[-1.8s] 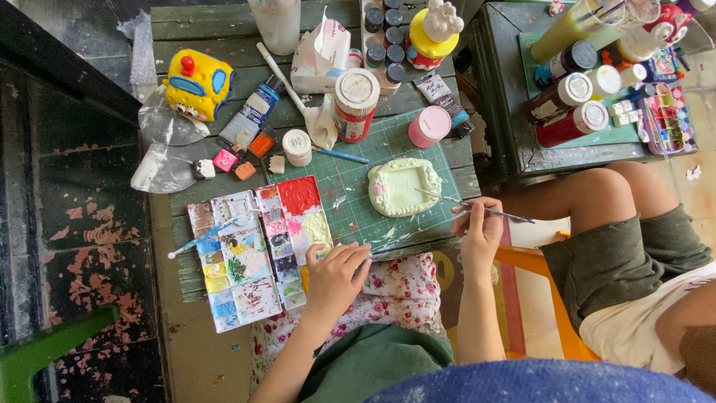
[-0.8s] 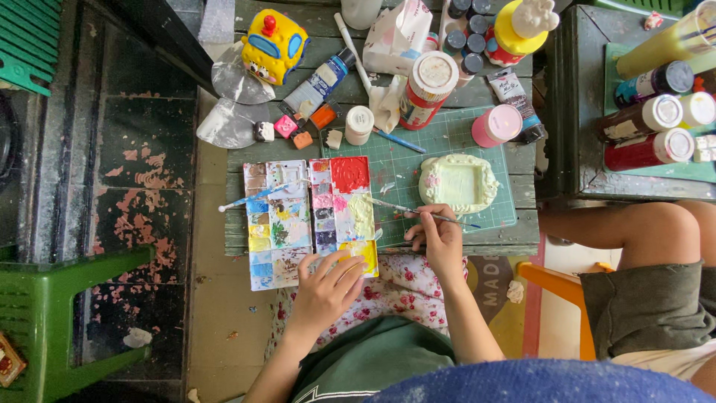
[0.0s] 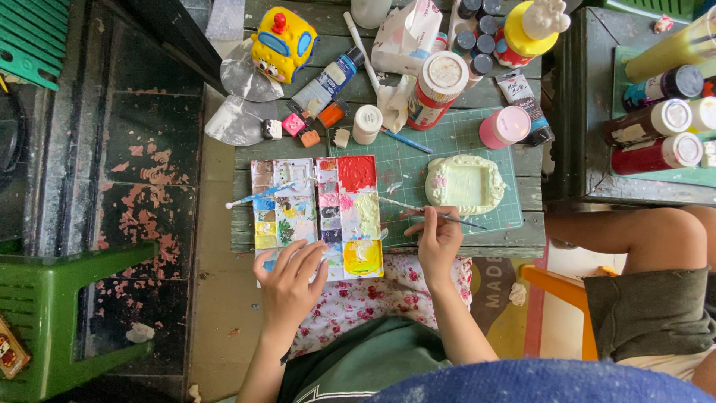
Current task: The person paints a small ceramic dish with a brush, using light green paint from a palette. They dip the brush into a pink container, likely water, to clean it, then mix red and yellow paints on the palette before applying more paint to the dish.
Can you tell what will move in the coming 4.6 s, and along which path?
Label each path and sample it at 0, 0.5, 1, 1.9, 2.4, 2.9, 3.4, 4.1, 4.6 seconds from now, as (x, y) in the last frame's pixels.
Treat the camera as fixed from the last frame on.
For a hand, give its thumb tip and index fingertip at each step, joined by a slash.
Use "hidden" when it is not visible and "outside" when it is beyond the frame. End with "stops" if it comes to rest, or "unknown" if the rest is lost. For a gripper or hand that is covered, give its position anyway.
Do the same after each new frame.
thin dark-handled paintbrush: (432, 213) (474, 228) (536, 242) (558, 224) (520, 202) (504, 201) (548, 219) (545, 104) (473, 195)
pink paint jar: (503, 129) (503, 129) (503, 129) (503, 129) (503, 129) (503, 129) (503, 129) (498, 131) (415, 219)
pink jar lid: (514, 123) (514, 123) (514, 123) (514, 123) (514, 123) (514, 123) (514, 123) (513, 127) (441, 218)
small light-orange cube: (310, 138) (310, 138) (310, 138) (305, 133) (242, 164) (282, 147) (315, 133) stops
left hand: (324, 260)/(323, 248) (277, 246)/(272, 237) (298, 172)/(293, 170) (311, 138)/(301, 109) (252, 172)/(220, 147) (290, 154)/(268, 122) (315, 131)/(309, 97) (277, 191)/(266, 193) (432, 238)/(414, 194)
right hand: (430, 205)/(428, 209) (487, 225)/(479, 228) (504, 238)/(522, 243) (539, 226)/(544, 224) (534, 199)/(519, 192) (513, 191)/(501, 191) (553, 220)/(549, 212) (490, 129)/(524, 96) (441, 220)/(449, 219)

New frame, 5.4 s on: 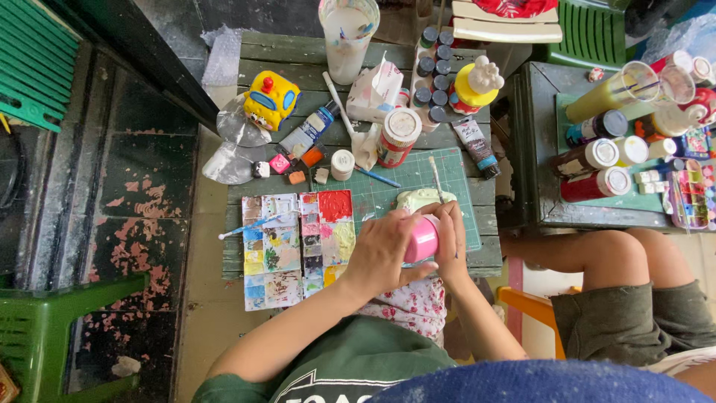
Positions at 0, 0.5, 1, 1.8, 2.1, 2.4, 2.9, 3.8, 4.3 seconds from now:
thin dark-handled paintbrush: (444, 206) (468, 206) (452, 207) (485, 176) (450, 154) (485, 160) (404, 243) (388, 271) (371, 286)
pink paint jar: (420, 240) (424, 231) (394, 228) (337, 228) (311, 234) (269, 245) (228, 257) (244, 300) (264, 287)
pink jar lid: (433, 233) (444, 229) (411, 230) (445, 193) (434, 167) (428, 163) stops
left hand: (430, 261)/(415, 220) (436, 231)/(423, 211) (397, 208)/(400, 215) (340, 229)/(337, 207) (321, 249)/(305, 214) (237, 233)/(265, 213) (190, 248)/(220, 229) (210, 290)/(235, 268) (238, 283)/(256, 264)
right hand: (444, 216)/(432, 221) (455, 224)/(454, 225) (400, 247)/(434, 232) (429, 206)/(456, 184) (420, 174)/(436, 141) (496, 183)/(474, 170) (415, 238)/(412, 237) (396, 266)/(389, 267) (384, 289)/(385, 285)

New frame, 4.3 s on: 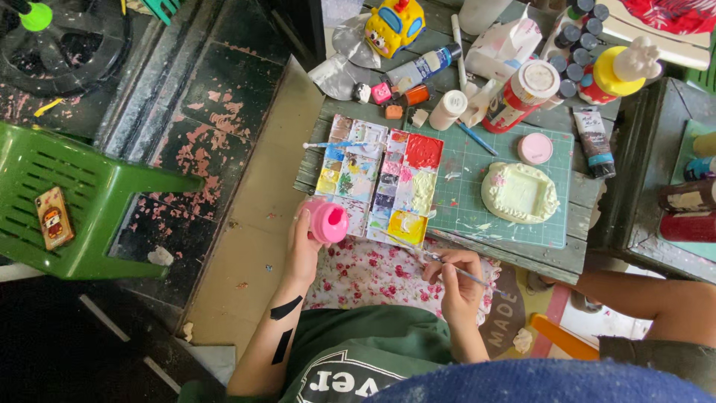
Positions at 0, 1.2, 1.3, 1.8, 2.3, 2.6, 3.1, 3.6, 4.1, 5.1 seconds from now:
thin dark-handled paintbrush: (434, 256) (632, 197) (616, 195) (491, 214) (523, 191) (593, 173) (578, 176) (577, 179) (645, 186) (423, 250)
pink paint jar: (324, 221) (470, 173) stops
pink jar lid: (535, 148) (592, 188) (581, 207) (476, 247) (455, 242) (434, 245) (436, 249) (433, 248) (414, 239) (306, 217)
left hand: (303, 206)/(323, 196) (486, 193)/(476, 136) (490, 201)/(480, 144) (483, 259)/(489, 208) (466, 261)/(459, 211) (449, 263)/(437, 218) (448, 266)/(436, 221) (446, 264)/(434, 219) (428, 255)/(413, 212) (314, 223)/(290, 198)
right hand: (448, 263)/(449, 260) (621, 189)/(634, 192) (616, 216)/(614, 213) (516, 247)/(495, 239) (548, 226)/(529, 215) (584, 161)/(588, 159) (566, 166)/(575, 166) (567, 172)/(574, 174) (652, 176)/(642, 183) (411, 244)/(410, 240)

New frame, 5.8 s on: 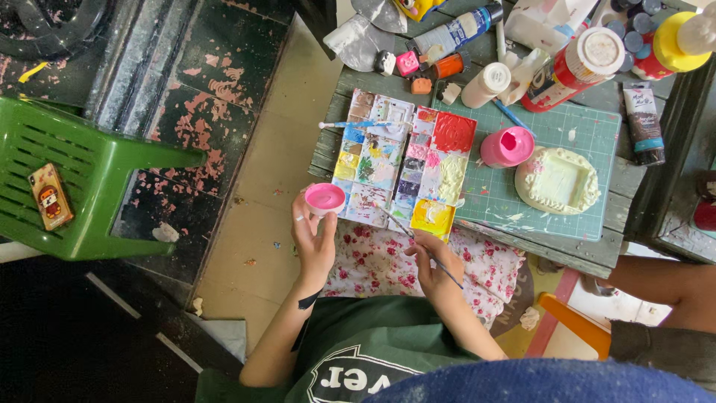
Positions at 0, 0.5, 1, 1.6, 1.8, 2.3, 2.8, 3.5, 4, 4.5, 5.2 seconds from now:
thin dark-handled paintbrush: (421, 246) (414, 251) (416, 251) (444, 256) (466, 233) (464, 252) (465, 246) (455, 250) (441, 241) (446, 228) (434, 233)
pink jar lid: (324, 198) (325, 198) (326, 198) (325, 200) (334, 207) (366, 220) (367, 229) (378, 233) (362, 223) (330, 201) (331, 202)
left hand: (333, 209)/(308, 181) (335, 209)/(309, 182) (335, 209)/(309, 183) (335, 211)/(308, 184) (348, 221)/(317, 191) (370, 234)/(355, 207) (369, 243)/(358, 211) (378, 248)/(372, 221) (363, 238)/(353, 211) (341, 215)/(314, 189) (343, 216)/(316, 188)
right hand: (416, 244)/(419, 236) (410, 250)/(411, 242) (415, 254)/(413, 247) (435, 249)/(436, 244) (474, 237)/(473, 234) (470, 250)/(472, 250) (469, 243)/(468, 243) (462, 245)/(460, 247) (466, 237)/(462, 240) (430, 218)/(434, 217) (423, 225)/(425, 221)

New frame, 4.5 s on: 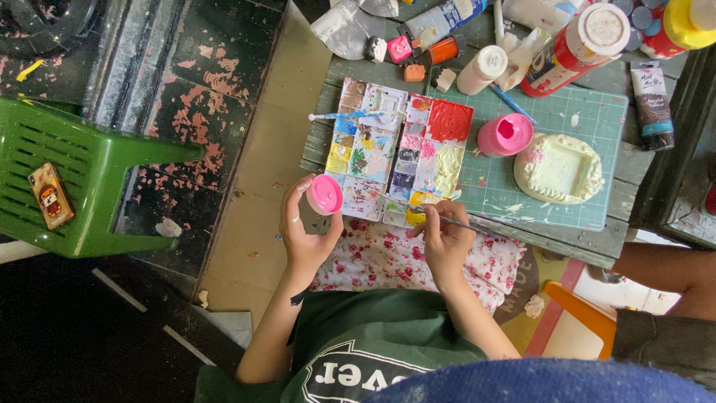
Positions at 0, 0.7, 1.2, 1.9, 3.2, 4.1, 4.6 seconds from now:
thin dark-handled paintbrush: (445, 218) (433, 224) (442, 222) (501, 201) (413, 156) (414, 170) (391, 152)
pink jar lid: (324, 194) (326, 194) (318, 192) (303, 186) (315, 189) stops
left hand: (336, 208)/(307, 182) (338, 208)/(309, 180) (331, 207)/(299, 182) (315, 201)/(282, 172) (325, 204)/(296, 174) stops
right hand: (429, 209)/(433, 207) (421, 216)/(423, 211) (441, 218)/(448, 217) (514, 197)/(505, 199) (395, 150)/(396, 150) (394, 160)/(398, 162) (365, 151)/(375, 147)

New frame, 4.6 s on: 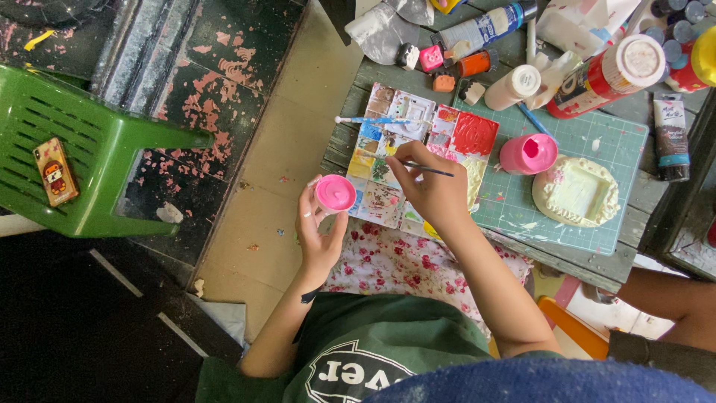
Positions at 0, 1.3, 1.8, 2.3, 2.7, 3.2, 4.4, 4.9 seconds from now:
thin dark-handled paintbrush: (414, 166) (423, 156) (416, 179) (431, 152) (427, 151) (469, 200) (454, 238) (456, 240)
left hand: (343, 210)/(315, 178) (352, 203)/(319, 174) (361, 193)/(325, 164) (360, 194)/(323, 163) (358, 193)/(322, 162) (359, 195)/(323, 166) stops
right hand: (388, 162)/(399, 159) (403, 154)/(408, 155) (396, 169)/(400, 170) (412, 144)/(409, 153) (420, 133)/(416, 145) (471, 189)/(467, 192) (443, 230)/(443, 227) (449, 238)/(450, 232)

